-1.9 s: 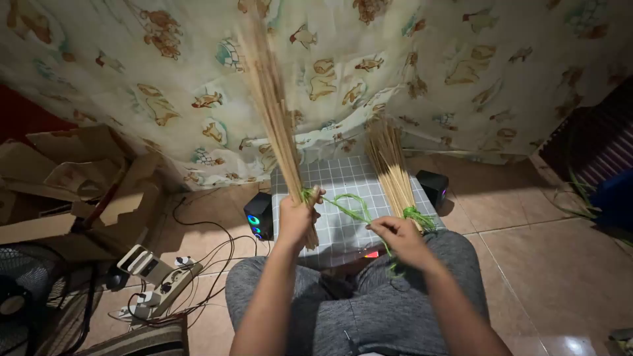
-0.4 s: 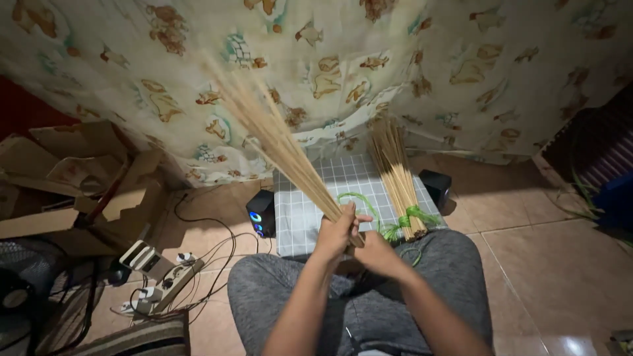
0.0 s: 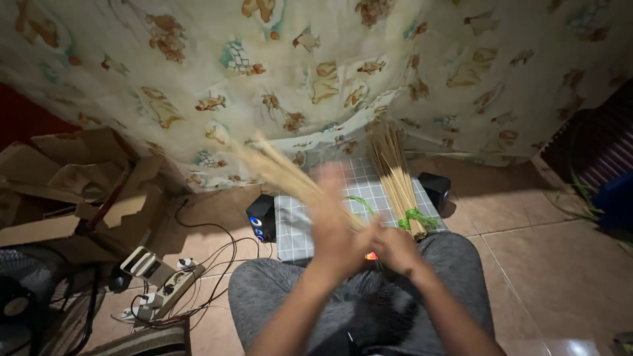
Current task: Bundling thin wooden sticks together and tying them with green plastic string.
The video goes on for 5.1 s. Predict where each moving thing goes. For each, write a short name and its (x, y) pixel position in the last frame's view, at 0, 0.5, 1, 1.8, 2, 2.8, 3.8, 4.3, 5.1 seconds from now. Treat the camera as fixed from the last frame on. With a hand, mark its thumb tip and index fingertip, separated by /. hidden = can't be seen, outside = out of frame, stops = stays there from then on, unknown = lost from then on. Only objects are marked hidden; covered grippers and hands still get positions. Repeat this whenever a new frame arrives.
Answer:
bundle of thin wooden sticks: (297, 186) (255, 257) (358, 232) (232, 260) (229, 262) (244, 254) (224, 258) (221, 256) (238, 240)
green plastic string: (361, 203) (359, 208) (360, 206) (348, 220) (350, 228) (387, 240) (355, 242) (359, 222) (390, 253)
left hand: (381, 213)/(338, 168) (347, 257)/(345, 259) (369, 259)/(351, 261) (342, 230)/(341, 225) (344, 236)/(347, 226) (348, 242)/(348, 239) (336, 247)/(323, 236) (334, 228)/(327, 230) (360, 256)/(350, 259)
right hand: (369, 244)/(376, 245) (377, 260)/(379, 233) (388, 216)/(382, 209) (373, 262)/(359, 257) (380, 265)/(375, 264) (369, 214)/(363, 214) (377, 280)/(377, 277) (365, 269)/(360, 266) (406, 223)/(391, 213)

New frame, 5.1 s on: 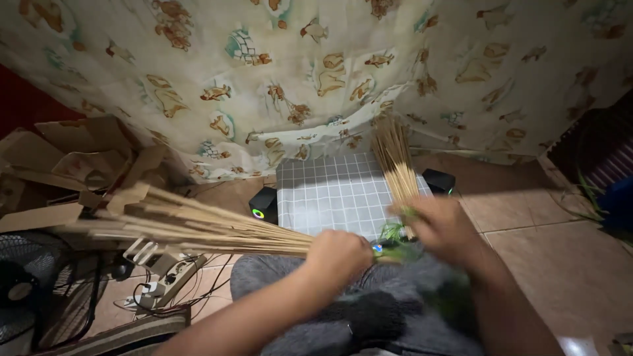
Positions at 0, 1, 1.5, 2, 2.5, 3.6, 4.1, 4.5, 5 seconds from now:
bundle of thin wooden sticks: (237, 234) (222, 254) (270, 256) (255, 262) (257, 291) (347, 303) (361, 299) (363, 299) (353, 299)
green plastic string: (391, 249) (360, 216) (383, 241) (362, 234) (368, 250) (373, 224) (383, 235) (371, 215) (368, 230)
left hand: (360, 252)/(350, 255) (327, 219)/(325, 203) (348, 247)/(345, 245) (339, 234)/(347, 208) (361, 269)/(350, 261) (375, 209)/(381, 223) (377, 212)/(379, 223) (361, 210)/(370, 214) (353, 222)/(361, 193)
right hand: (408, 220)/(392, 210) (376, 271)/(368, 274) (358, 221)/(353, 225) (373, 228)/(366, 236) (382, 250)/(370, 252) (374, 237)/(375, 247) (396, 232)/(378, 243) (384, 218)/(374, 200) (377, 222)/(366, 218)

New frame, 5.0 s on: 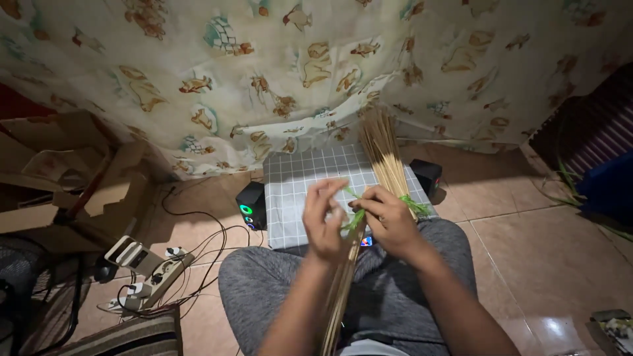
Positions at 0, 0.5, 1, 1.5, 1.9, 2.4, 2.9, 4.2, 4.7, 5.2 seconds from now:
bundle of thin wooden sticks: (341, 287) (334, 287) (340, 288) (340, 292) (342, 291) (342, 288) (340, 299) (342, 274) (277, 248) (373, 165)
green plastic string: (355, 218) (359, 219) (367, 202) (370, 195) (375, 203) (368, 205) (368, 205) (365, 218) (400, 277) (390, 212)
left hand: (340, 210)/(348, 181) (353, 195)/(357, 204) (364, 206)/(363, 199) (361, 208)/(362, 203) (364, 217)/(369, 219) (362, 216)/(368, 222) (355, 209)/(361, 211) (360, 287)/(362, 270) (337, 254)/(334, 255) (312, 222)/(296, 203)
right hand: (364, 209)/(352, 206) (359, 212)/(351, 208) (363, 190)/(361, 190) (370, 209)/(381, 161) (374, 212)/(373, 214) (367, 221)/(366, 211) (367, 214)/(369, 222) (395, 219)/(385, 215) (375, 286)/(365, 251) (386, 226)/(380, 201)

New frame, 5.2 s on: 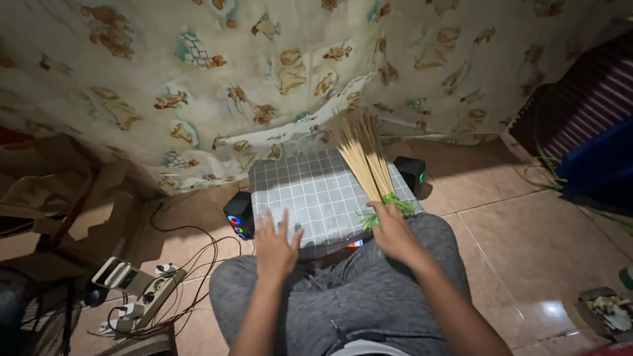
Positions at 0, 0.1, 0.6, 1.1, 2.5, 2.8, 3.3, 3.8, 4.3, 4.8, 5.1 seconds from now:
bundle of thin wooden sticks: hidden hidden (381, 173) (381, 173) (369, 154) (331, 186) (231, 145) (230, 152) (228, 169) (212, 178) (189, 216)
green plastic string: hidden hidden (396, 202) (396, 202) (396, 209) (371, 233) (335, 214) (330, 236) (316, 214) (299, 226) (296, 192)
left hand: (303, 230)/(286, 212) (306, 232)/(293, 216) (303, 233)/(289, 228) (299, 237)/(289, 231) (298, 238)/(289, 233) (320, 219)/(310, 210) (297, 161)/(295, 159) (308, 180)/(305, 169) (276, 162)/(271, 163) (254, 178)/(255, 188) (229, 184)/(228, 188)
right hand: (377, 228)/(369, 203) (375, 218)/(365, 199) (369, 224)/(364, 212) (360, 226)/(358, 224) (389, 207)/(395, 194) (363, 221)/(366, 205) (359, 186)/(355, 175) (343, 222)/(340, 225) (344, 226)/(340, 217) (341, 231)/(359, 215) (381, 189)/(381, 205)

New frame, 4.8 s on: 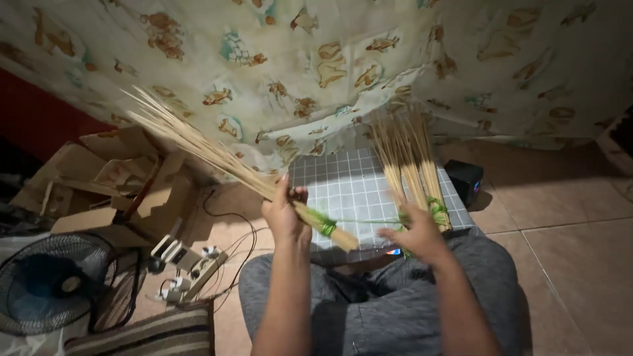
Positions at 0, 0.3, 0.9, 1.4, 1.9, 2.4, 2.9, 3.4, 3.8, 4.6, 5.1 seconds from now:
bundle of thin wooden sticks: (242, 173) (217, 208) (227, 195) (218, 224) (155, 277) (319, 210) (319, 207) (317, 195) (312, 204) stops
green plastic string: (325, 225) (322, 192) (345, 207) (356, 210) (388, 194) (386, 198) (386, 202) (385, 203) (380, 188) (360, 199) (360, 199)
bundle of thin wooden sticks: (429, 175) (429, 175) (429, 175) (429, 175) (429, 175) (429, 175) (429, 175) (429, 175) (429, 175) (426, 174) (440, 161)
green plastic string: (437, 210) (437, 210) (437, 210) (437, 210) (437, 210) (437, 210) (437, 210) (437, 210) (437, 210) (446, 203) (450, 200)
left hand: (282, 174)/(283, 184) (258, 179)/(257, 183) (325, 190)/(328, 200) (309, 196)/(313, 204) (208, 231)/(205, 232) (334, 212)/(331, 219) (335, 215)/(318, 209) (326, 206)/(310, 196) (322, 208)/(306, 200) (319, 219)/(315, 214) (320, 219)/(316, 215)
right hand: (370, 235)/(393, 220) (420, 195)/(419, 213) (348, 210)/(342, 201) (343, 221)/(359, 214) (373, 202)/(378, 193) (372, 212)/(378, 190) (378, 219)/(376, 205) (390, 219)/(396, 213) (387, 210)/(397, 204) (412, 198)/(414, 197) (446, 203)/(463, 186)

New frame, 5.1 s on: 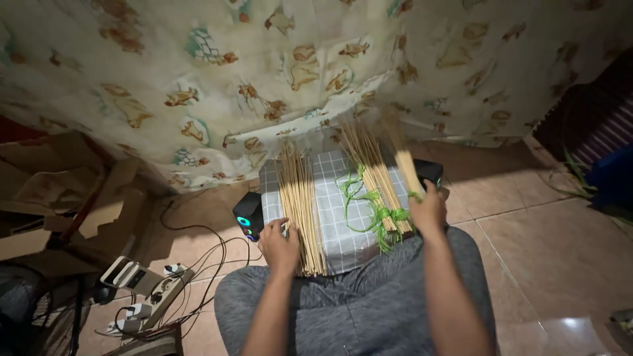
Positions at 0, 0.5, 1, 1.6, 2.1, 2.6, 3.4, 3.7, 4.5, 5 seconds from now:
bundle of thin wooden sticks: (404, 161) (366, 166) (266, 130) (262, 156) (247, 171) (250, 166) (249, 168) (262, 148) (232, 199) (214, 227)
green plastic string: (414, 197) (418, 221) (366, 231) (350, 273) (361, 232) (361, 235) (353, 226) (342, 244) (324, 203) (349, 240)
left hand: (294, 226)/(289, 222) (362, 225)/(341, 200) (332, 165)/(329, 141) (305, 203)/(317, 144) (313, 172)/(306, 167) (320, 175)/(315, 164) (303, 166)/(297, 159) (317, 168)/(312, 165) (258, 182)/(260, 187) (276, 210)/(277, 212)
right hand: (411, 200)/(424, 184) (409, 234)/(415, 204) (391, 212)/(388, 183) (360, 254)/(349, 245) (374, 224)/(374, 225) (380, 215)/(377, 220) (356, 262)/(353, 265) (391, 214)/(388, 222) (445, 222)/(443, 214) (363, 223)/(364, 200)

